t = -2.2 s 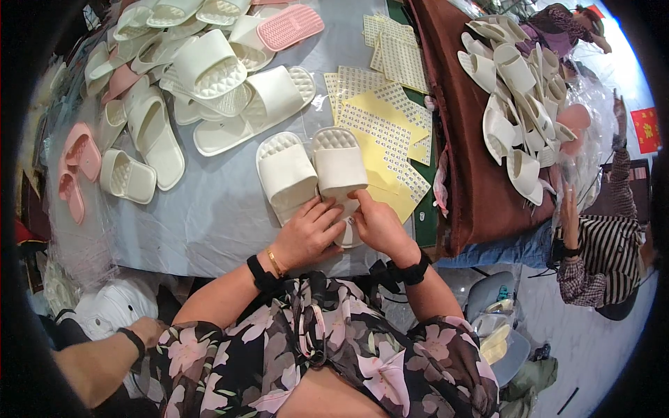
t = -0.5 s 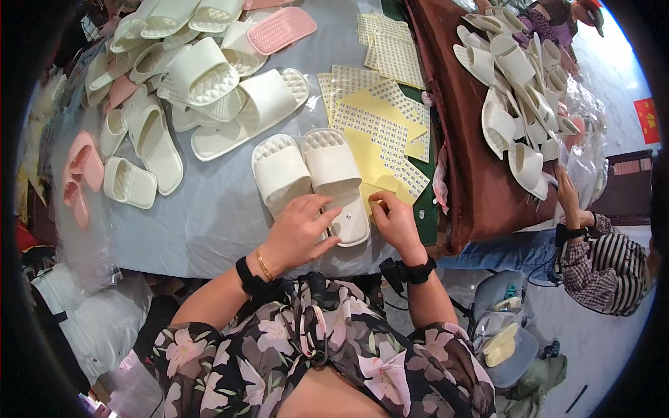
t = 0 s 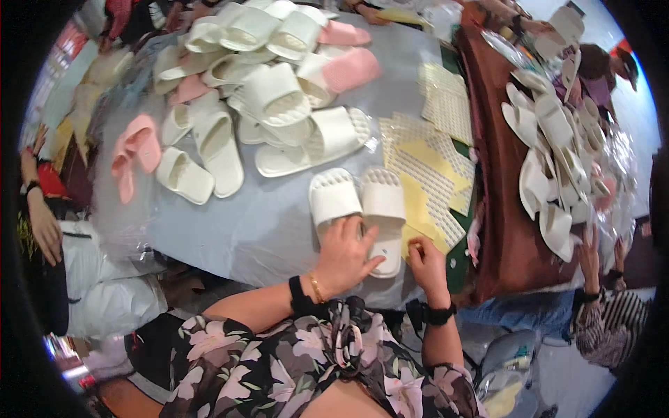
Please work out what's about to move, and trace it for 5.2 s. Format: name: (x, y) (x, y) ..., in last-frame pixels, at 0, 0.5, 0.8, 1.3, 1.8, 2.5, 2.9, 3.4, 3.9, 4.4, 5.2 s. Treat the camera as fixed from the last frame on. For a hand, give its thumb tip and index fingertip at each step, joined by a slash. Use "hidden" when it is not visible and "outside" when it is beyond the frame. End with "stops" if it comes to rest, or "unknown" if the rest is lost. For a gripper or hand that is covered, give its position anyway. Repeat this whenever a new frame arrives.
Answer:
white slide slipper: (336, 207) (328, 208) (260, 163) (200, 144) (205, 152) (205, 152) (205, 152) (205, 152) hidden hidden hidden
white slide slipper: (384, 217) (377, 227) (299, 173) (227, 140) (235, 160) stops
white slide slipper: hidden hidden hidden hidden hidden hidden hidden (581, 171) (497, 176) (326, 204) (340, 213)
white slide slipper: hidden hidden hidden hidden hidden hidden hidden (572, 180) (485, 214) (359, 235) (390, 212)
white slide slipper: (535, 183) (535, 183) (535, 183) (535, 183) (535, 183) (544, 221) (566, 236) stops
left hand: (381, 258)/(375, 227) (380, 252)/(360, 223) (301, 199)/(278, 178) (235, 158)/(219, 140) (358, 265)/(367, 236) (362, 268)/(371, 240) (362, 265)/(370, 238) (363, 264)/(371, 236) (329, 234)/(334, 173) (305, 239)/(308, 204) (333, 248)/(315, 209)
right hand: (412, 249)/(413, 243) (412, 246)/(413, 242) (415, 251)/(416, 244) (457, 236)/(457, 231) (527, 201)/(530, 197) (525, 252)/(536, 250) (532, 188)/(543, 186) (600, 195)/(597, 191) (579, 174)/(568, 158) (393, 221)/(411, 185) (406, 216)/(408, 187)

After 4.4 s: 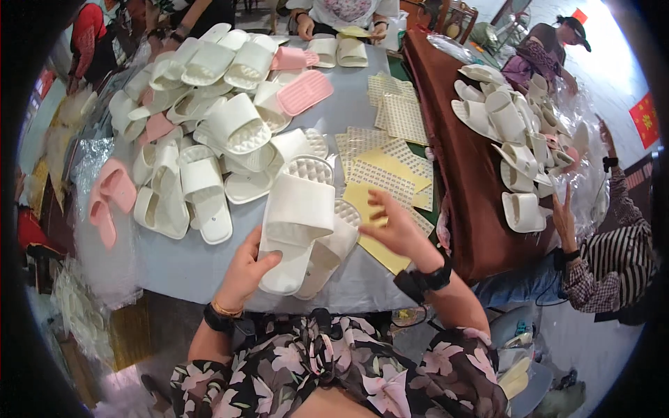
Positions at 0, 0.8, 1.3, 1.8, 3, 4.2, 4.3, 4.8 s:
white slide slipper: (295, 222) (310, 229) (309, 221) stops
white slide slipper: (329, 246) (357, 221) (361, 219) stops
left hand: (280, 256)/(278, 225) (309, 263)/(286, 229) (347, 274)/(357, 249) (350, 274)/(360, 251) stops
right hand: (360, 228)/(371, 192) (372, 222)/(369, 195) (411, 240)/(413, 232) (416, 231)/(419, 225) unknown

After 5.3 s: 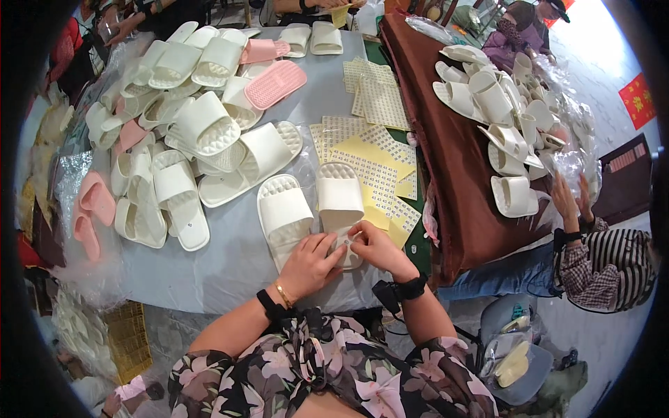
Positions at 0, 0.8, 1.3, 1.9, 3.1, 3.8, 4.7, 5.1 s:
white slide slipper: (285, 219) (285, 219) (288, 215) (294, 218) (165, 154) stops
left hand: (335, 270)/(345, 246) (328, 260)/(320, 237) (346, 240)/(324, 210) (349, 233)/(324, 213) (305, 251)/(303, 236) (345, 262)/(346, 269) (340, 272)/(350, 273) (317, 292)/(325, 285)
right hand: (352, 245)/(351, 237) (366, 235)/(362, 232) (368, 233)/(365, 230) (373, 229)/(371, 227) (381, 225)/(374, 226) (328, 290)/(308, 304) (358, 330)/(311, 303) (292, 297)/(287, 282)

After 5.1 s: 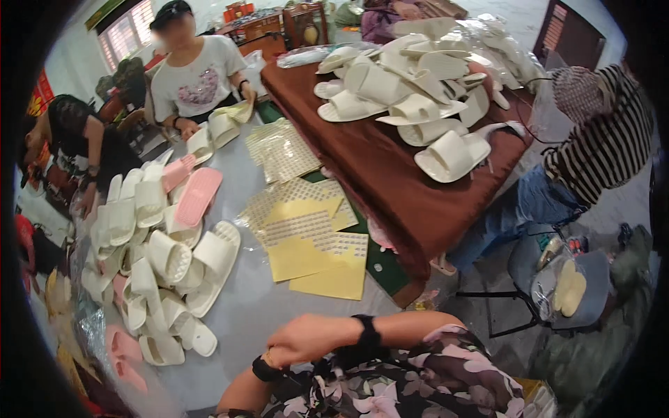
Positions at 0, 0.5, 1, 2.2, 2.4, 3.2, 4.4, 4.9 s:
white slide slipper: (453, 156) (453, 156) (447, 165) (263, 316) (270, 308) (261, 307) stops
white slide slipper: hidden hidden (455, 162) (301, 281) (303, 273) (294, 276) stops
left hand: (316, 345)/(322, 336) (251, 312)/(257, 297) (261, 338)/(267, 330) (263, 323)/(227, 308) (281, 316)/(244, 300) (309, 323)/(304, 300) stops
right hand: (284, 360)/(280, 349) (401, 196)/(399, 184) (443, 137)/(446, 140) (334, 283)/(331, 266) (332, 290)/(326, 272) (317, 305)/(317, 299) stops

